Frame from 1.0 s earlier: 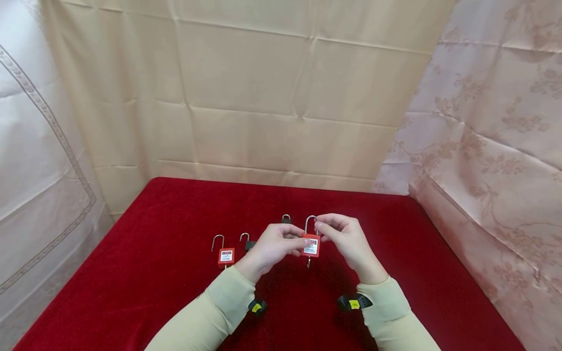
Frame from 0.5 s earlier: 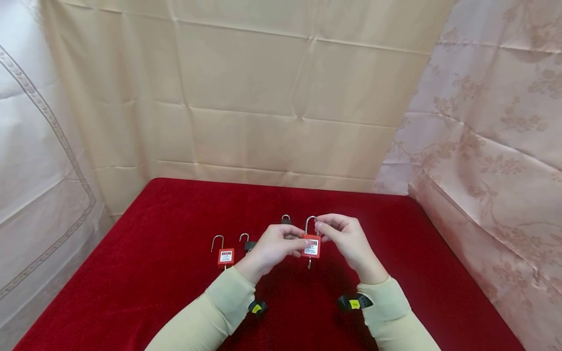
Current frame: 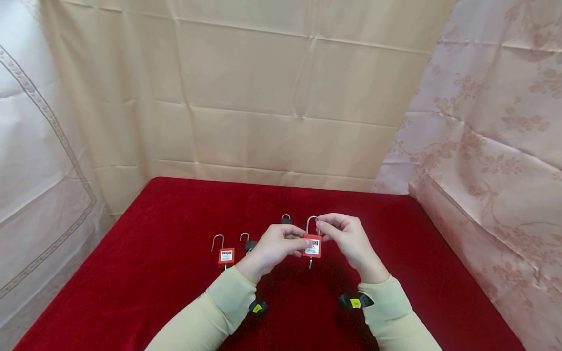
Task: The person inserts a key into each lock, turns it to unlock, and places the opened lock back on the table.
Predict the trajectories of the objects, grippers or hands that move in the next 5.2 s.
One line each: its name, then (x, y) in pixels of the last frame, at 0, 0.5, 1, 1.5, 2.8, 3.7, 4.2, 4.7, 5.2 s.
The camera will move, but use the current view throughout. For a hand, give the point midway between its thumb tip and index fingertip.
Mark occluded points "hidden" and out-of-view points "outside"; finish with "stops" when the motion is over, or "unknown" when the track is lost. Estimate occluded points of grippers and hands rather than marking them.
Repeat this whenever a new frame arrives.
red padlock with key: (312, 246) (313, 246) (316, 251) (314, 250) (310, 247) (313, 253) (312, 253) (309, 247) (298, 234)
left hand: (310, 239) (311, 240) (314, 245) (313, 244) (309, 240) (312, 246) (311, 246) (308, 241) (297, 230)
right hand: (318, 222) (318, 222) (322, 218) (323, 219) (316, 211) (312, 217) (311, 218) (315, 213) (312, 212)

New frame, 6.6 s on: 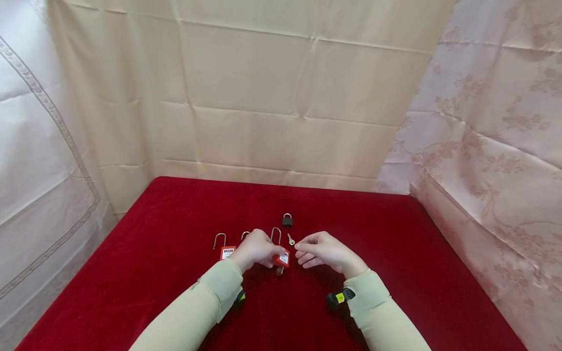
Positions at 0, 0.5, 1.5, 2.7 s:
left hand: (281, 255) (281, 258) (273, 260) (270, 198)
right hand: (297, 248) (296, 253) (298, 251) (321, 204)

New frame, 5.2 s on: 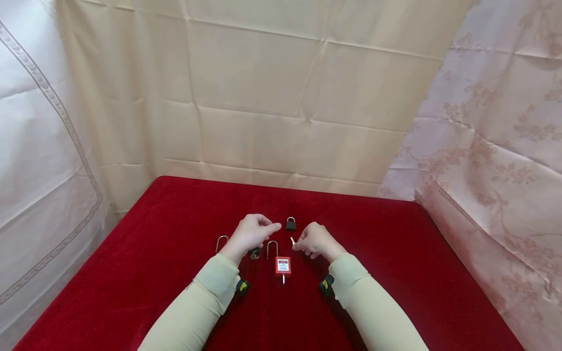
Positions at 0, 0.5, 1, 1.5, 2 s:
small silver key: (293, 243) (293, 242) (293, 242) (296, 236) (304, 220)
right hand: (297, 249) (296, 248) (295, 249) (296, 242) (304, 227)

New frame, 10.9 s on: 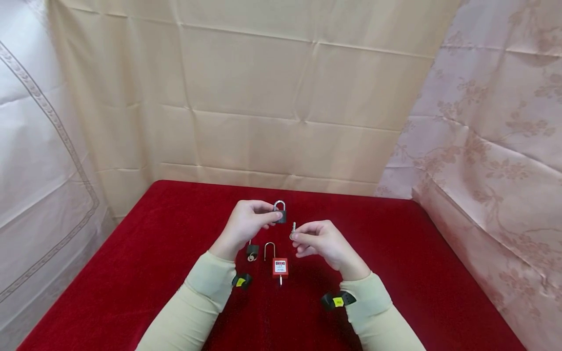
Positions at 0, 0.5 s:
small silver key: (293, 231) (281, 243)
right hand: (293, 238) (282, 250)

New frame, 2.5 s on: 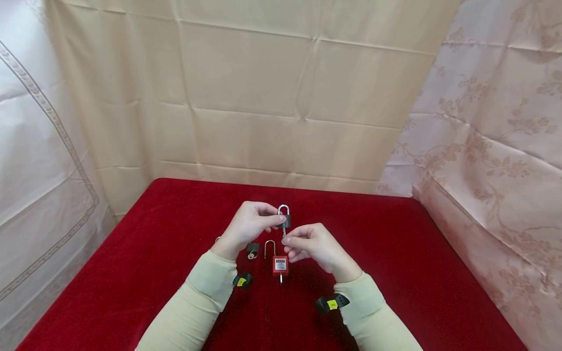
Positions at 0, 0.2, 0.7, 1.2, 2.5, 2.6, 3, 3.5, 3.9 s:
small silver key: (284, 236) (284, 235) (285, 233) (285, 227) stops
right hand: (285, 243) (285, 243) (285, 238) (286, 231) (285, 230) (285, 229) (287, 227) stops

